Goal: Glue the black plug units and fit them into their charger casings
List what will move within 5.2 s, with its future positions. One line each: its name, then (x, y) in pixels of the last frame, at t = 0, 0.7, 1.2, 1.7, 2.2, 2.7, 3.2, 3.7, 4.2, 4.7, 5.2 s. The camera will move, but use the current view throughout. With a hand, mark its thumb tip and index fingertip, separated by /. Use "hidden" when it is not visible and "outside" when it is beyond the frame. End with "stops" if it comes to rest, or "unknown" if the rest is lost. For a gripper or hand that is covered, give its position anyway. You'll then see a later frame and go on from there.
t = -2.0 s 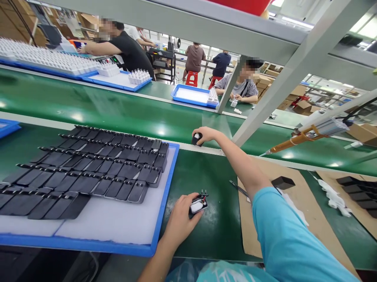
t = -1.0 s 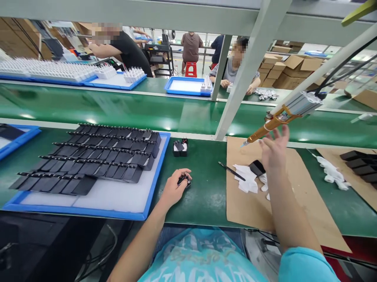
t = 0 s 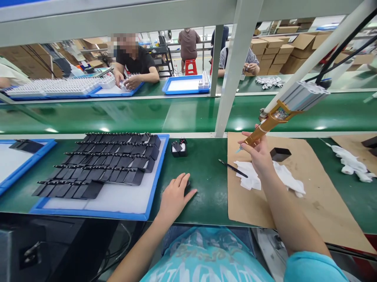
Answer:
black charger with plug unit: (186, 186) (141, 193) (96, 188) (100, 191) stops
black charger with plug unit: (176, 149) (176, 149) (176, 149) (174, 149) (181, 185) (187, 190) (187, 190) (189, 192) (193, 188) (196, 187) (188, 181)
gold pneumatic glue dispenser: (276, 117) (273, 118) (268, 121) (273, 119) (272, 122) (260, 137) (239, 153) (235, 155) (226, 156) (220, 161) (264, 131)
left hand: (191, 186)/(191, 176) (134, 188)/(136, 176) (102, 187)/(91, 177) (176, 159)/(171, 139) (177, 193)/(185, 171) (180, 188)/(181, 177) (191, 194)/(187, 184) (192, 196)/(189, 183) (197, 193)/(194, 181) (199, 191)/(195, 178) (189, 184)/(188, 173)
right hand: (241, 144)/(254, 126) (237, 147)/(250, 129) (234, 147)/(248, 129) (238, 145)/(249, 128) (238, 146)/(244, 131) (228, 157)/(225, 142) (222, 170)/(215, 153) (221, 170)/(215, 163) (221, 173)/(213, 153) (225, 178)/(211, 163) (231, 152)/(246, 140)

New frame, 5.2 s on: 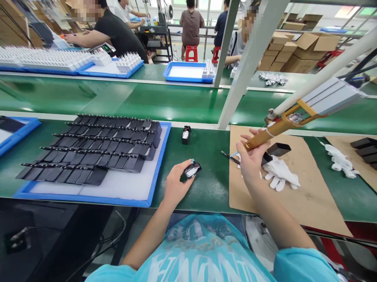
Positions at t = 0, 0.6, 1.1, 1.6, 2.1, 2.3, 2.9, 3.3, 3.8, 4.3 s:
black charger with plug unit: (190, 171) (195, 165) (195, 166) (200, 170) (203, 172) (203, 172) (202, 173) (197, 171) stops
gold pneumatic glue dispenser: (287, 121) (296, 95) stops
black tweezers: (231, 158) (231, 158) (229, 168) (232, 177) (230, 179) (230, 179) (234, 175) (239, 165) stops
left hand: (192, 174)/(192, 163) (197, 168)/(196, 157) (196, 169)/(197, 158) (198, 172)/(204, 162) (200, 172)/(206, 164) (200, 172)/(207, 165) (205, 177)/(205, 165) (201, 175)/(199, 162) (200, 172)/(207, 164) (203, 172)/(207, 168)
right hand: (239, 143)/(256, 132) (234, 153)/(232, 149) (231, 163)/(226, 160) (219, 177)/(210, 180) (216, 178)/(208, 182) (215, 179)/(207, 182) (219, 177)/(211, 178) (225, 159)/(217, 165) (224, 160)/(217, 165) (223, 162)/(217, 166)

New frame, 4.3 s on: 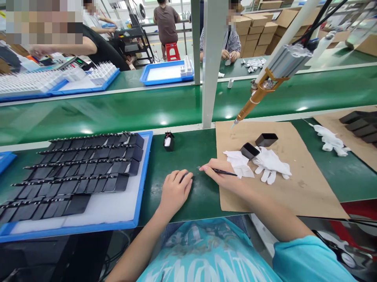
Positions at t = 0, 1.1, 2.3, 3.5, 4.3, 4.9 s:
black charger with plug unit: (184, 178) (176, 183) (191, 171) (194, 148) (191, 148) (196, 147)
black tweezers: (219, 171) (218, 163) (218, 154) stops
left hand: (189, 180)/(193, 175) (170, 175)/(178, 162) (175, 168)/(173, 150) (171, 142)/(165, 134) (186, 140)/(189, 133) (190, 143)/(196, 139)
right hand: (204, 167)/(200, 172) (227, 156)/(218, 154) (189, 182)/(187, 170) (194, 152)/(192, 146) (195, 148)/(192, 146) (195, 148)/(192, 146)

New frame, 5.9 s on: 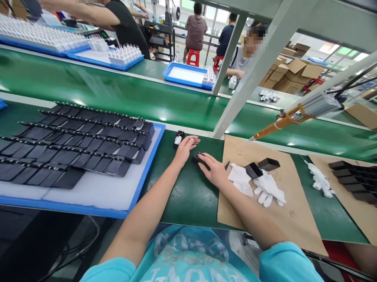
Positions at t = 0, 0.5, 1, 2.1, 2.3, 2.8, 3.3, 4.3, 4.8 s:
black charger with plug unit: (199, 159) (200, 163) (208, 154) (215, 166) (215, 165) (214, 156) (211, 159) (75, 179) (79, 183)
left hand: (194, 138)/(197, 139) (192, 136)/(199, 139) (217, 165)/(212, 140) (225, 178)/(217, 155) (224, 174)/(221, 153) (218, 165)/(218, 147) (216, 167)/(217, 148) (68, 187)/(77, 161) (183, 149)/(175, 128)
right hand: (201, 165)/(198, 157) (204, 168)/(201, 160) (215, 151)/(209, 148) (216, 160)/(204, 159) (217, 158)/(208, 160) (224, 157)/(223, 153) (217, 156)/(215, 152) (211, 159)/(208, 155) (259, 151)/(264, 146)

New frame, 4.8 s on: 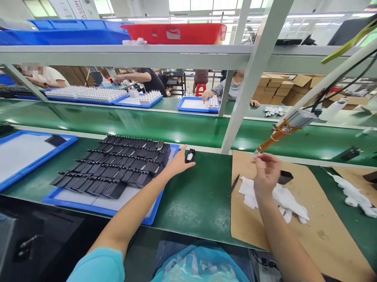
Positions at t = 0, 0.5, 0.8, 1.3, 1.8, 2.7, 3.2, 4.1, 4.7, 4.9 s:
black charger with plug unit: (190, 156) (192, 182) (195, 202) (194, 209) (190, 204) (193, 202) (199, 203) (193, 192) (194, 195) (191, 196)
gold pneumatic glue dispenser: (282, 131) (277, 132) (270, 136) (263, 157) (255, 164) (257, 163) (253, 165) (266, 161) (269, 161) (269, 161)
left hand: (194, 164)/(187, 147) (191, 189)/(197, 165) (197, 214)/(203, 186) (201, 220)/(196, 191) (194, 208)/(190, 198) (199, 206)/(193, 197) (206, 205)/(201, 196) (197, 191)/(199, 185) (197, 196)/(200, 188) (198, 194)/(196, 191)
right hand: (258, 159)/(263, 155) (261, 147)/(274, 138) (248, 157)/(259, 142) (237, 173)/(237, 155) (234, 183)/(225, 166) (237, 183)/(228, 166) (234, 185)/(221, 177) (256, 177)/(245, 166) stops

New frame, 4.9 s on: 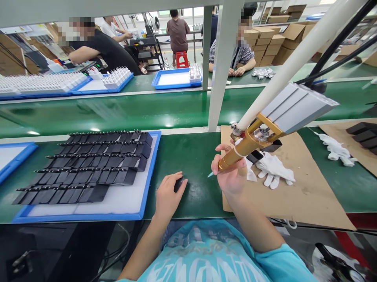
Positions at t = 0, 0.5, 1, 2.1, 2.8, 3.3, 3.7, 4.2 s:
black charger with plug unit: (178, 184) (179, 184) (184, 181) (178, 193) (169, 195) (110, 185) (114, 192) (114, 192)
gold pneumatic glue dispenser: (254, 136) (257, 138) (258, 137) (257, 134) (260, 133) (261, 130) (256, 132) (263, 134)
left hand: (185, 181)/(184, 178) (186, 180)/(184, 179) (185, 183)/(184, 175) (170, 178)/(178, 177) (160, 187)/(161, 181) (110, 188)/(102, 182) (107, 185)/(90, 171) (182, 119)/(172, 106)
right hand: (243, 157)/(230, 147) (243, 158)/(231, 150) (243, 158)/(231, 148) (243, 155)/(234, 143) (244, 155)/(236, 140) (244, 153)/(235, 138) (241, 151)/(236, 139) (249, 153)/(244, 143)

